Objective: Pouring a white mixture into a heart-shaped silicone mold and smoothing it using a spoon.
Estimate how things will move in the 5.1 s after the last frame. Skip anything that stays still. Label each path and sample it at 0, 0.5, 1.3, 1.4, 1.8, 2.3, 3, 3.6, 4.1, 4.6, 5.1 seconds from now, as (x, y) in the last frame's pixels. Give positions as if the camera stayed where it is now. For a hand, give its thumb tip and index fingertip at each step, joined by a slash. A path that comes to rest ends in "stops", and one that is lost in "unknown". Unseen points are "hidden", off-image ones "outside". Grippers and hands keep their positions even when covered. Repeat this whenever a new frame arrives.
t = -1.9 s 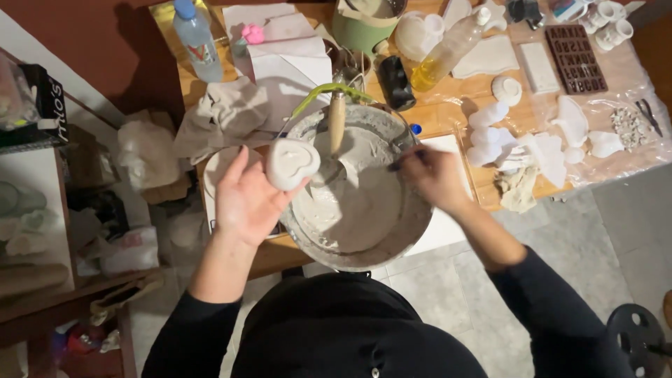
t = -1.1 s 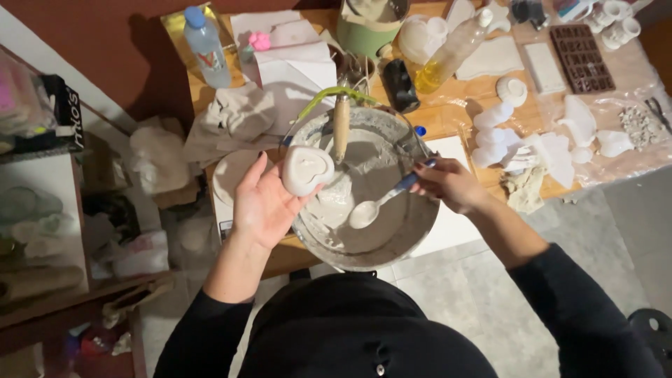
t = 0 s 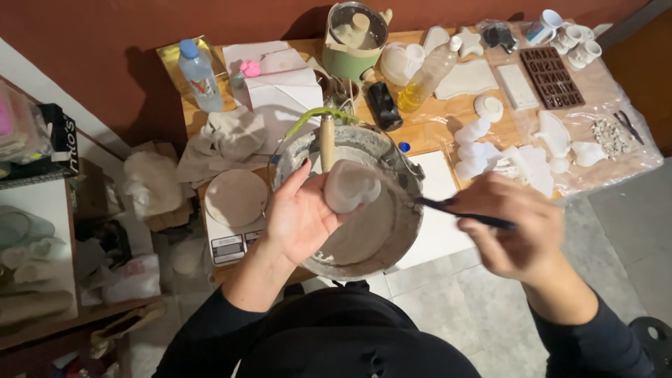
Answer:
white heart-shaped silicone mold: (351, 187) (349, 190) (333, 185) (334, 187) (340, 186) (337, 189) (349, 199) (496, 235) (444, 219) (430, 212) (430, 212)
spoon with blue handle: (425, 202) (429, 205) (369, 228) (370, 228) stops
left hand: (305, 160)/(353, 167) (303, 163)/(349, 166) (286, 163)/(333, 166) (287, 162)/(334, 166) (291, 163)/(338, 167) (289, 165)/(336, 169) (299, 184)/(341, 182) (452, 219)/(482, 221) (439, 240)/(430, 205) (428, 240)/(410, 205) (347, 279)/(363, 278)
right hand: (451, 214)/(462, 214) (457, 217)/(466, 214) (386, 220)/(386, 214) (379, 224)/(381, 204) (369, 236)/(374, 207) (395, 288)/(400, 244) (498, 212)/(508, 210) (510, 219)/(511, 210) (452, 235)/(454, 214) (455, 234)/(460, 215) (497, 237)/(469, 243)

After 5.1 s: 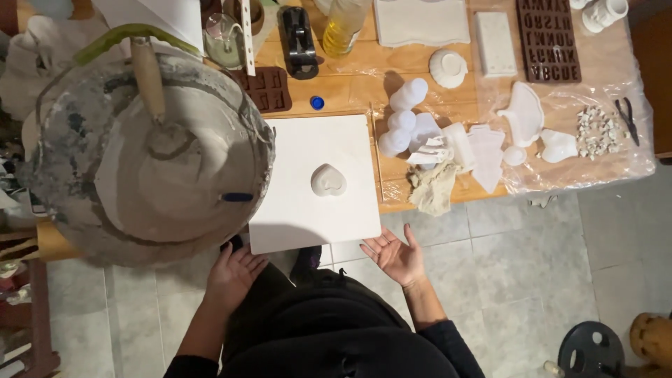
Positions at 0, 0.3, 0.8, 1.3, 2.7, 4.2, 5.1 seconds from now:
white heart-shaped silicone mold: (329, 181) (329, 181) (329, 181) (329, 181) (321, 189) (315, 194) (318, 196)
left hand: (228, 243)/(255, 243) (229, 244)/(256, 243) (231, 245)/(250, 242) (221, 245)/(253, 243) (313, 199)/(307, 177) (311, 213)/(307, 188) (307, 210)/(308, 184)
right hand: (406, 223)/(374, 225) (408, 227)/(377, 230) (409, 226)/(372, 229) (400, 226)/(368, 228) (324, 213)/(340, 194) (321, 214)/(328, 185) (322, 218)/(329, 182)

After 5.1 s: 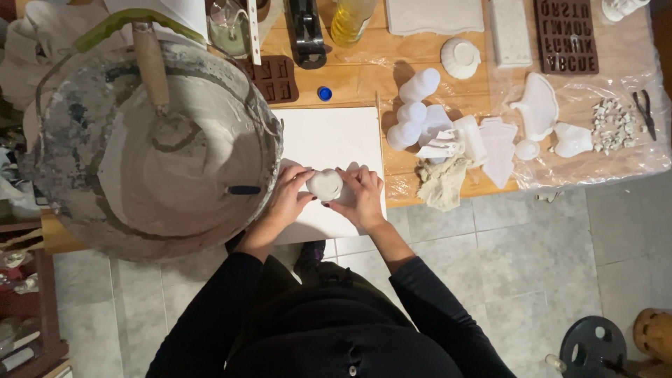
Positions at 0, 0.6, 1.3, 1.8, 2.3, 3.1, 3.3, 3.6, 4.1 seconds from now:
left hand: (313, 199)/(314, 173) (308, 203)/(302, 174) (309, 204)/(298, 173) (310, 205)/(298, 176) (312, 207)/(301, 178) (314, 214)/(303, 187) (319, 217)/(307, 189) (321, 217)/(309, 188) (322, 215)/(310, 184)
right hand: (328, 207)/(336, 171) (346, 201)/(360, 169) (349, 200)/(361, 167) (349, 198)/(355, 170) (356, 191)/(355, 168) (362, 184)/(358, 166) (358, 181)/(355, 164) (360, 179)/(354, 164) (357, 193)/(349, 178)

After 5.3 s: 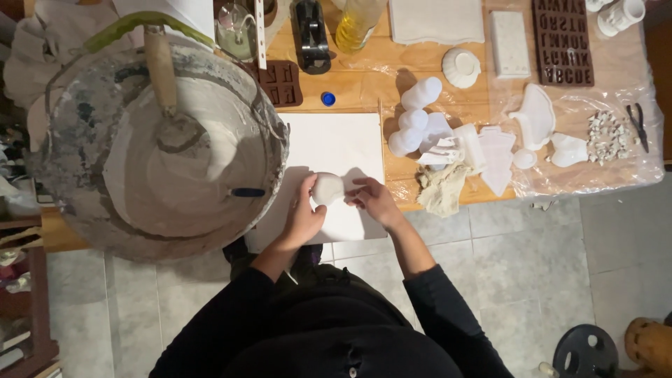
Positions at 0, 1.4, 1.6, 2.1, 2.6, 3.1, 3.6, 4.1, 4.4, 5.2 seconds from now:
left hand: (323, 208)/(315, 176) (329, 199)/(323, 174) (328, 199)/(323, 174) (327, 202)/(320, 176) (326, 200)/(319, 175) (320, 196)/(318, 169) (313, 191)/(316, 166) (325, 211)/(315, 175) stops
right hand: (360, 192)/(354, 182) (338, 200)/(344, 172) (338, 200)/(344, 172) (342, 197)/(351, 171) (361, 165)/(357, 167) (359, 172)/(353, 176) (349, 163)/(344, 165) (352, 163)/(349, 162) (352, 166)/(350, 161) (349, 168)/(350, 170)

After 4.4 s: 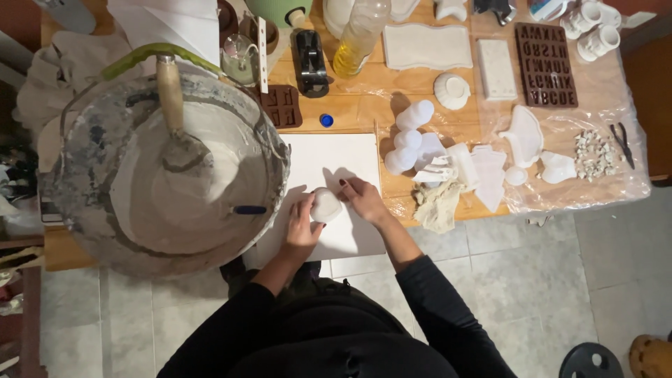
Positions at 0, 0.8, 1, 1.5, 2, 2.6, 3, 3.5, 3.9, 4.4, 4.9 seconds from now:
left hand: (321, 224)/(313, 192) (322, 223)/(315, 191) (322, 222)/(315, 190) (309, 212)/(312, 181) (315, 217)/(311, 183) (317, 218)/(311, 184) (316, 218)/(311, 184) (303, 206)/(304, 181) (317, 220)/(309, 190) (318, 222)/(310, 192) (309, 220)/(305, 192)
right hand: (348, 182)/(346, 177) (345, 184)/(346, 187) (348, 184)/(349, 179) (359, 190)/(352, 179) (352, 188)/(346, 182) (361, 187)/(354, 180) (360, 185)/(354, 180) (359, 197)/(353, 188) (359, 193)/(353, 187) (359, 192)/(355, 186) (354, 183)/(349, 177)

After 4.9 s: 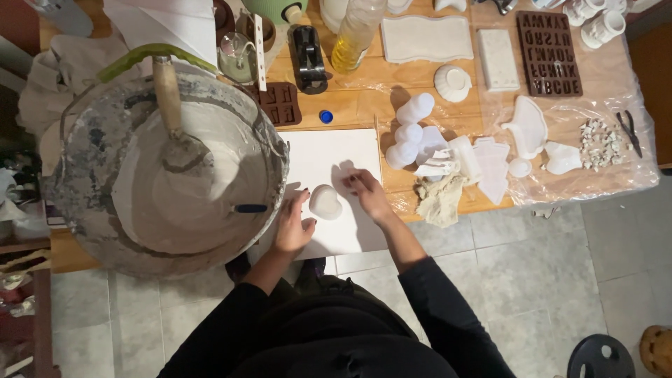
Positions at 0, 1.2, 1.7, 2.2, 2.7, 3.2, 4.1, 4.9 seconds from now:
white heart-shaped silicone mold: (326, 203) (328, 205) (327, 202) (326, 204) (330, 206) (329, 204) (327, 201) (347, 221)
left hand: (309, 218)/(305, 190) (323, 225)/(311, 192) (309, 213)/(302, 187) (306, 210)/(304, 186) (328, 229)/(310, 196) (332, 230)/(317, 190) (321, 223)/(314, 194) (335, 255)/(337, 238)
right hand: (354, 180)/(349, 174) (351, 176)/(345, 181) (353, 177)/(349, 178) (355, 177)/(352, 183) (353, 175)/(351, 180) (349, 192)/(348, 191) (338, 223)/(342, 184) (365, 268)/(372, 264)

